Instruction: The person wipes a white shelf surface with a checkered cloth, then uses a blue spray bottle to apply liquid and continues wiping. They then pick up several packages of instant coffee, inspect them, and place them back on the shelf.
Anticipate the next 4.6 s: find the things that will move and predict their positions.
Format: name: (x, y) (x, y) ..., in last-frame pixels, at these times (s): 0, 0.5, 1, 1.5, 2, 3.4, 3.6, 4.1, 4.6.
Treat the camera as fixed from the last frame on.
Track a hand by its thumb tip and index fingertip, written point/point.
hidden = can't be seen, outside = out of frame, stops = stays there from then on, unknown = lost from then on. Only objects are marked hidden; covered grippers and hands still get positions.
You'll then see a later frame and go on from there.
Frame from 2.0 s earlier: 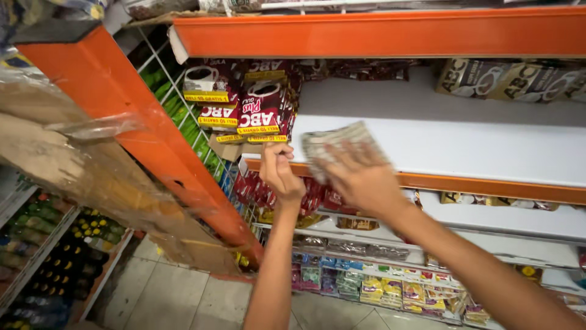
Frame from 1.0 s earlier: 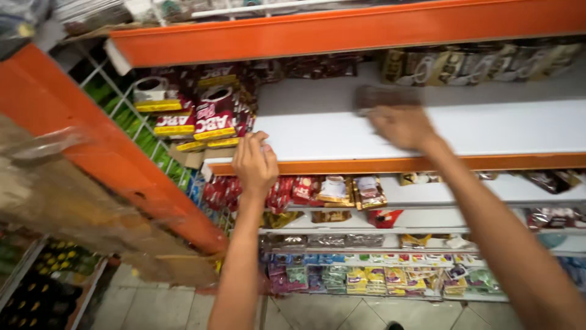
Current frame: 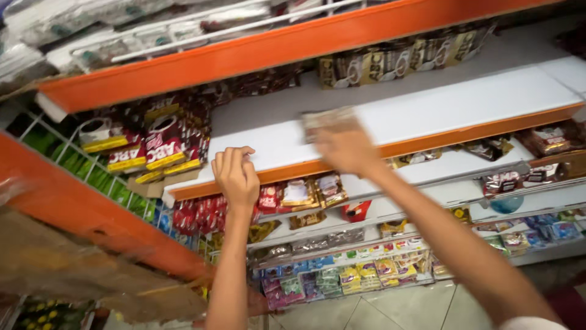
beige checkered cloth: (331, 125) (444, 112) (496, 97) (530, 103) (545, 104) (523, 110) (358, 131) (523, 101) (270, 151)
left hand: (245, 161)/(251, 155) (300, 142)/(301, 132) (356, 133)/(357, 119) (411, 143)/(402, 135) (373, 136)/(363, 122) (284, 157)/(278, 140) (308, 144)/(303, 130) (232, 177)/(231, 163) (241, 202)/(232, 189)
right hand: (322, 145)/(322, 141) (423, 132)/(412, 116) (480, 110)/(474, 120) (502, 112)/(495, 103) (523, 109)/(514, 100) (493, 104)/(504, 93) (360, 145)/(362, 139) (498, 102)/(502, 92) (248, 167)/(244, 155)

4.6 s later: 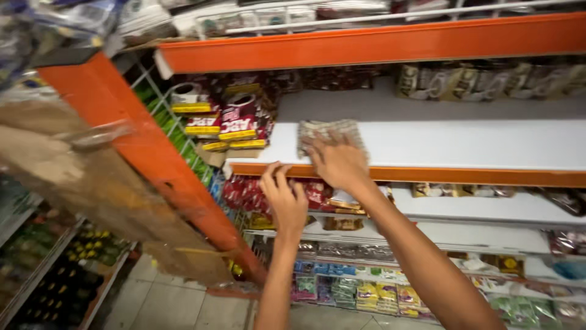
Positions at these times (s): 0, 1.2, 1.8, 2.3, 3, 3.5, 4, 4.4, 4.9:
beige checkered cloth: (331, 139) (328, 128) (527, 135) (407, 131) (572, 152) (522, 172) (543, 194) outside (399, 183)
left hand: (293, 183)/(288, 168) (310, 155)/(302, 141) (314, 136)/(309, 123) (271, 144)/(272, 131) (488, 138)/(495, 128) (485, 137)/(484, 130) (478, 135)/(476, 131) (412, 169)/(411, 163) (344, 219)/(337, 207)
right hand: (307, 150)/(303, 138) (313, 143)/(313, 140) (510, 148)/(501, 145) (400, 162)/(388, 151) (558, 169)/(551, 154) (517, 199)/(510, 180) (528, 206)/(521, 194) outside/(585, 201) (396, 204)/(377, 192)

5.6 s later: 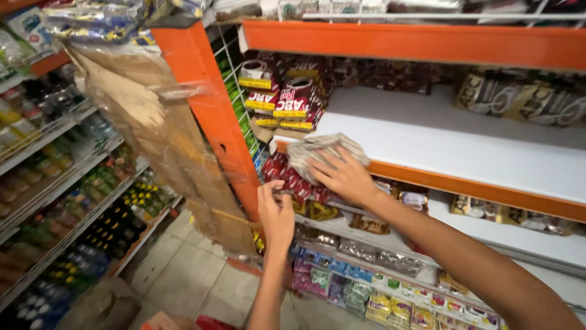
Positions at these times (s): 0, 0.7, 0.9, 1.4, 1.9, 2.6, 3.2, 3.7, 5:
beige checkered cloth: (325, 154) (439, 93) (412, 28) (323, 15) (277, 3) outside outside outside outside
left hand: (286, 194)/(279, 182) (405, 98)/(404, 83) (331, 39)/(322, 10) (236, 66)/(231, 48) (266, 40)/(253, 18) (508, 51)/(525, 11) outside outside outside
right hand: (327, 179)/(312, 165) (391, 139)/(404, 89) (379, 67)/(378, 14) (319, 41)/(283, 20) (263, 55)/(244, 22) (553, 92)/(579, 46) outside outside outside

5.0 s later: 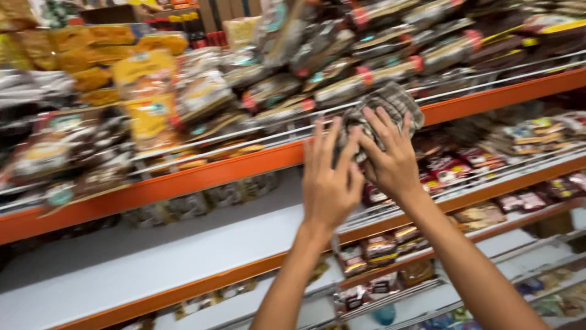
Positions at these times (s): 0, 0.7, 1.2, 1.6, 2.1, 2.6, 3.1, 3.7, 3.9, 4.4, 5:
beige checkered cloth: (380, 117) (400, 124) outside outside (514, 191) outside outside (500, 249) stops
blue and white checkered cloth: (458, 269) (458, 269) (458, 269) (458, 269) (458, 269) (458, 269) (458, 269) (475, 243) (496, 234) (494, 297) (366, 307)
left hand: (351, 166)/(356, 132) (407, 138)/(402, 109) (451, 147)/(459, 116) (465, 159)/(475, 128) (486, 224)/(468, 197) outside (465, 323)/(459, 303) (453, 273)/(448, 258) (471, 282)/(469, 268) outside/(476, 309) outside/(336, 325)
right hand: (369, 153)/(358, 129) (378, 153)/(370, 137) (583, 129)/(573, 105) outside (520, 209)/(518, 174) outside outside (512, 272)/(517, 280) (507, 300)/(499, 303) outside/(475, 319) (403, 329)/(404, 314)

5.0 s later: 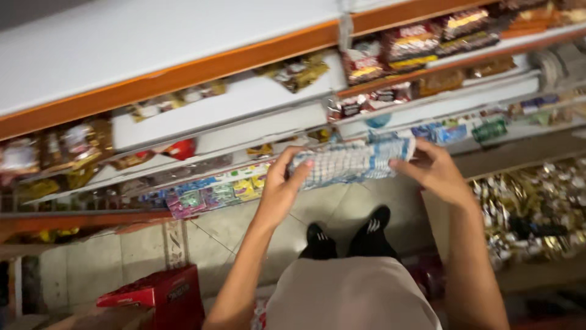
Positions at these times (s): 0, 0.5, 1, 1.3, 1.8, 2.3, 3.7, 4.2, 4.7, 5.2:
blue and white checkered cloth: (353, 160) outside (176, 38) outside outside (222, 3) outside outside outside outside
left hand: (312, 165)/(311, 154) (254, 225)/(250, 194) outside outside (80, 47)/(71, 23) (59, 63)/(53, 45) outside outside outside (46, 46)/(24, 34)
right hand: (390, 162)/(397, 144) (292, 190)/(288, 172) outside outside outside (204, 6)/outside outside outside outside outside

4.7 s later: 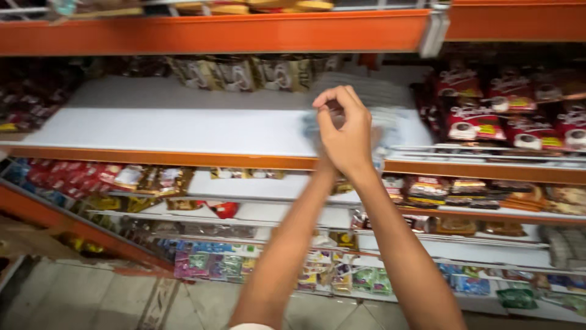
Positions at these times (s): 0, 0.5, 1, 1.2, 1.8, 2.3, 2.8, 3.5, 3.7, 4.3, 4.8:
blue and white checkered cloth: (362, 119) (176, 122) (192, 132) (89, 135) (168, 124) (106, 121) (214, 118) (336, 119) (348, 119) (350, 131) (327, 136)
left hand: (367, 122)/(362, 112) (197, 120)/(185, 111) (206, 140)/(196, 117) (112, 127)/(98, 115) (188, 115)/(174, 113) (130, 114)/(118, 107) (228, 119)/(222, 109) (358, 121)/(341, 108) (368, 133)/(351, 103) (208, 117)/(203, 110) (136, 116)/(137, 106)
right hand: (324, 109)/(322, 106) (346, 91)/(347, 92) (145, 125)/(138, 117) (173, 129)/(168, 120) (211, 133)/(208, 131) (261, 137)/(257, 134) (235, 128)/(230, 120) (384, 164)/(381, 158) (357, 151)/(353, 140) (322, 114)/(344, 100) (289, 112)/(306, 125)

